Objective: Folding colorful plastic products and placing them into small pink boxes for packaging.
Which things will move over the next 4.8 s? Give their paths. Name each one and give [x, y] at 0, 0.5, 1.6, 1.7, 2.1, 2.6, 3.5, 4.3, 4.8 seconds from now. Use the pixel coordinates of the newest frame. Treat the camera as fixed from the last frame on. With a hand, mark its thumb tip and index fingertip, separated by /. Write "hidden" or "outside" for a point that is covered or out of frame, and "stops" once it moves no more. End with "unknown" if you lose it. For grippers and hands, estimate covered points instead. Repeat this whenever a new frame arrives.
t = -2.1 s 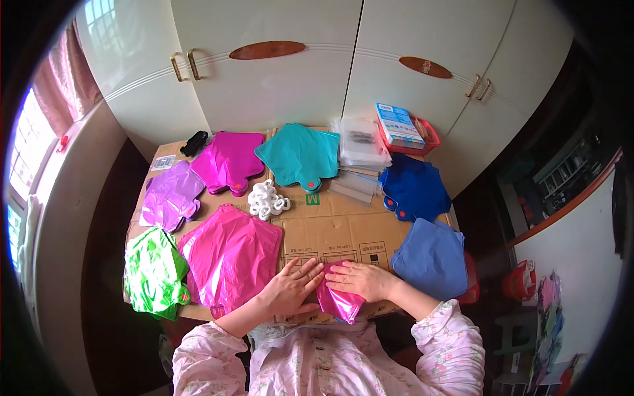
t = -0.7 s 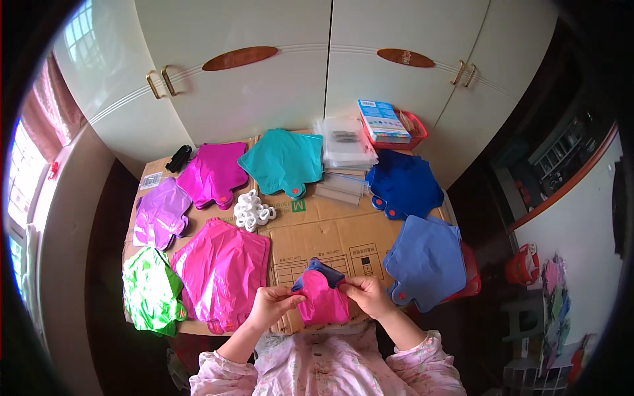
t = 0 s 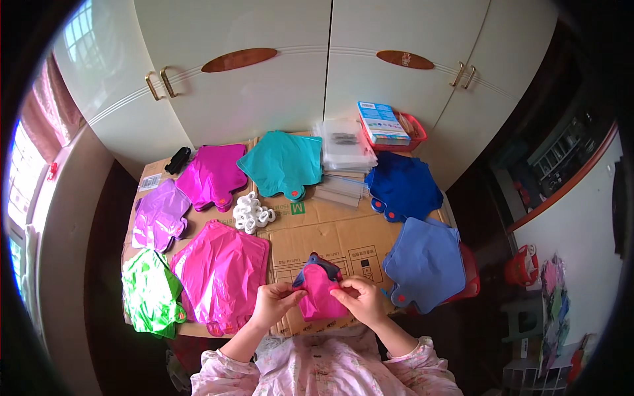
folded pink and blue foil balloon bundle: [320, 291] [322, 284] [321, 278] [321, 276] [320, 271] [321, 280] [322, 270] [328, 262] [329, 261]
left hand: [303, 292]/[302, 293] [307, 283]/[305, 283] [301, 272]/[300, 266] [302, 269]/[300, 263] [294, 259]/[293, 254] [294, 280]/[297, 267] [318, 291]/[316, 257] [320, 298]/[314, 248] [320, 298]/[322, 252]
right hand: [333, 291]/[339, 288] [335, 277]/[336, 279] [331, 265]/[330, 262] [330, 265]/[330, 256] [329, 263]/[332, 255] [348, 312]/[346, 308] [343, 267]/[343, 250] [349, 250]/[357, 244] [349, 257]/[361, 253]

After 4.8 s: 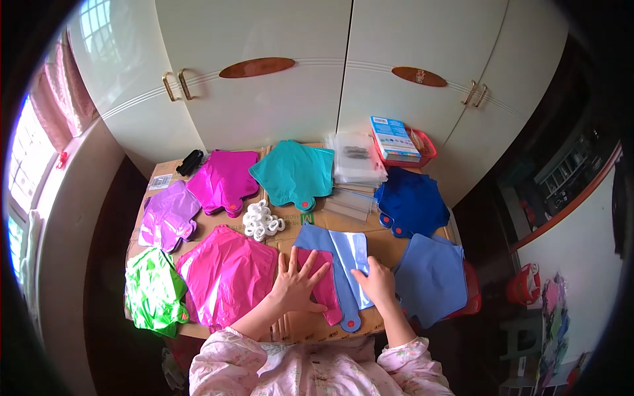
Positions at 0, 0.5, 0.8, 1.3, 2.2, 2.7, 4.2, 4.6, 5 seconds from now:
folded pink and blue foil balloon bundle: [335, 272] [332, 272] [323, 266] [322, 264] [323, 266] [323, 267] [325, 274] [326, 276] [326, 280]
left hand: [324, 308]/[329, 263] [324, 313]/[327, 263] [324, 313]/[322, 266] [314, 269]/[308, 259] [308, 260]/[304, 256] [306, 262]/[301, 258] [322, 261]/[321, 235] [329, 269]/[320, 229] [328, 275]/[318, 231]
right hand: [354, 270]/[367, 266] [356, 282]/[360, 265] [330, 292]/[334, 271] [331, 295]/[329, 275] [330, 298]/[326, 282] [330, 298]/[326, 283] [326, 300]/[325, 283] [335, 311]/[331, 293] [345, 266]/[339, 262]

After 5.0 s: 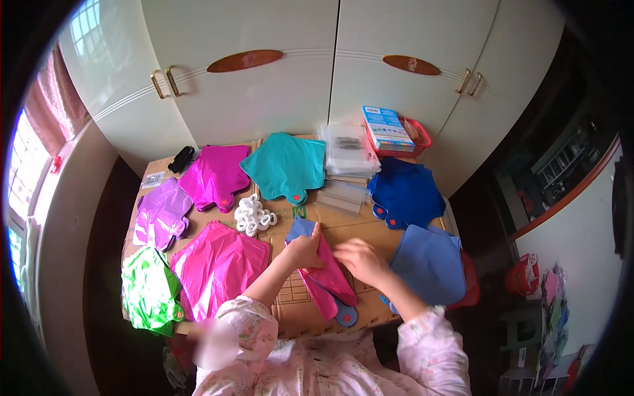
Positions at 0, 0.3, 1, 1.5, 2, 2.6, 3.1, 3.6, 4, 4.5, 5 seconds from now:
folded pink and blue foil balloon bundle: [322, 273] [323, 272] [322, 273] [319, 264] [319, 262] [319, 263] [321, 272] [324, 277] [319, 266] [314, 262] [329, 280]
left hand: [324, 268]/[313, 223] [326, 268]/[315, 222] [326, 269]/[315, 222] [309, 265]/[288, 228] [312, 274]/[299, 269] [311, 274]/[304, 267] [308, 279]/[309, 271] [310, 280]/[315, 271] [314, 273]/[300, 276] [310, 271]/[303, 267] [310, 285]/[317, 271]
right hand: [341, 259]/[335, 255] [337, 272]/[328, 253] [335, 301]/[340, 295] [327, 293]/[327, 281] [325, 293]/[325, 283] [325, 285]/[324, 277] [325, 283]/[331, 268] [327, 283]/[332, 267] [326, 283]/[334, 264] [325, 284]/[324, 270] [324, 283]/[326, 272]

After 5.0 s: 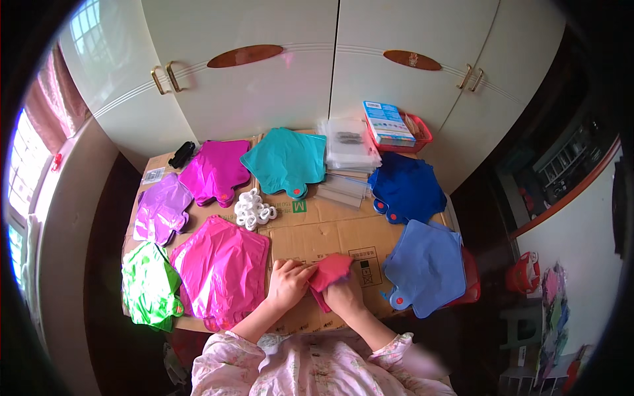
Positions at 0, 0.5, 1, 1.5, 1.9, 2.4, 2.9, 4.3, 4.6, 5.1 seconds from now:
folded pink and blue foil balloon bundle: [328, 275] [332, 286] [333, 293] [333, 295] [333, 297] [332, 297] [332, 300] [322, 298] [324, 295] [325, 293]
left hand: [308, 280]/[316, 265] [306, 284]/[314, 270] [304, 289]/[316, 272] [308, 297]/[315, 274] [308, 303]/[315, 273] [311, 311]/[315, 277] [310, 329]/[318, 299] [300, 292]/[301, 289] [302, 291]/[302, 286] [306, 286]/[305, 282]
right hand: [322, 278]/[324, 267] [325, 291]/[330, 267] [340, 267]/[327, 263] [341, 273]/[326, 266] [338, 285]/[322, 280] [338, 286]/[322, 280] [346, 304]/[323, 283] [344, 290]/[338, 288] [344, 286]/[341, 280] [344, 284]/[344, 277]

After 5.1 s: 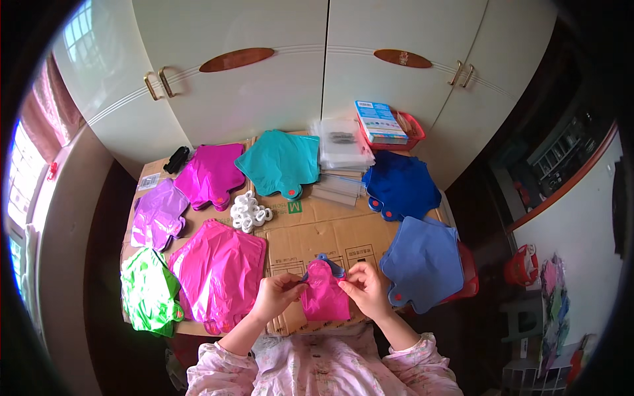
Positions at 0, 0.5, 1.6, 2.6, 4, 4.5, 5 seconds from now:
folded pink and blue foil balloon bundle: [324, 292] [329, 283] [333, 291] [329, 296] [324, 291] [324, 294] [334, 323]
blue printed packaging card with gray back: hidden hidden hidden hidden hidden [338, 198] [318, 255]
left hand: [304, 286]/[303, 281] [310, 275]/[306, 271] [308, 290]/[309, 283] [308, 303]/[308, 299] [326, 209]/[327, 206] [328, 200]/[325, 200] [290, 291]/[298, 281]
right hand: [341, 282]/[342, 275] [339, 268]/[340, 269] [345, 270]/[343, 270] [336, 282]/[332, 276] [323, 309]/[323, 278] [321, 327]/[320, 284] [341, 328]/[336, 314]

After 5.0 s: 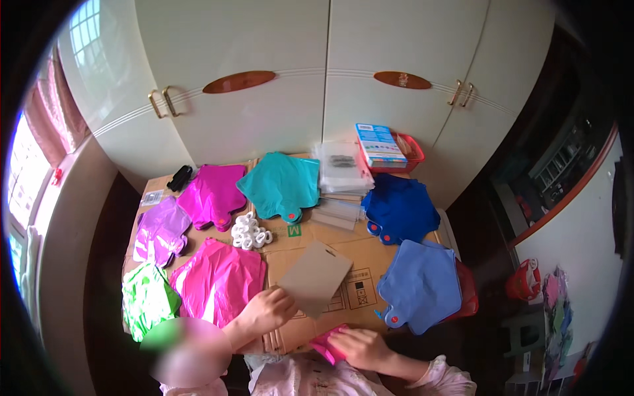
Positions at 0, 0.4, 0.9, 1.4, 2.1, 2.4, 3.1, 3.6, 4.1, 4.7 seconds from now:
folded pink and blue foil balloon bundle: [330, 344] [307, 297] [308, 303] stops
blue printed packaging card with gray back: [315, 278] [313, 297] [316, 295] [317, 295] [318, 299] [312, 299] [317, 296] [315, 295] [314, 295] hidden
small white ribbon coil: hidden hidden hidden hidden hidden hidden [309, 272] [318, 285] hidden hidden
left hand: [287, 312]/[295, 303] [285, 337]/[285, 331] [304, 343]/[301, 323] [307, 342]/[305, 320] [305, 347]/[309, 320] [318, 356]/[318, 322] stops
right hand: [337, 349]/[332, 335] [304, 293]/[306, 283] [304, 301]/[312, 280] [305, 302]/[309, 277] [328, 314]/[303, 285] [308, 296]/[288, 272] [313, 276]/[313, 273] [320, 289]/[318, 277] [319, 295]/[315, 290] [312, 300]/[308, 301]

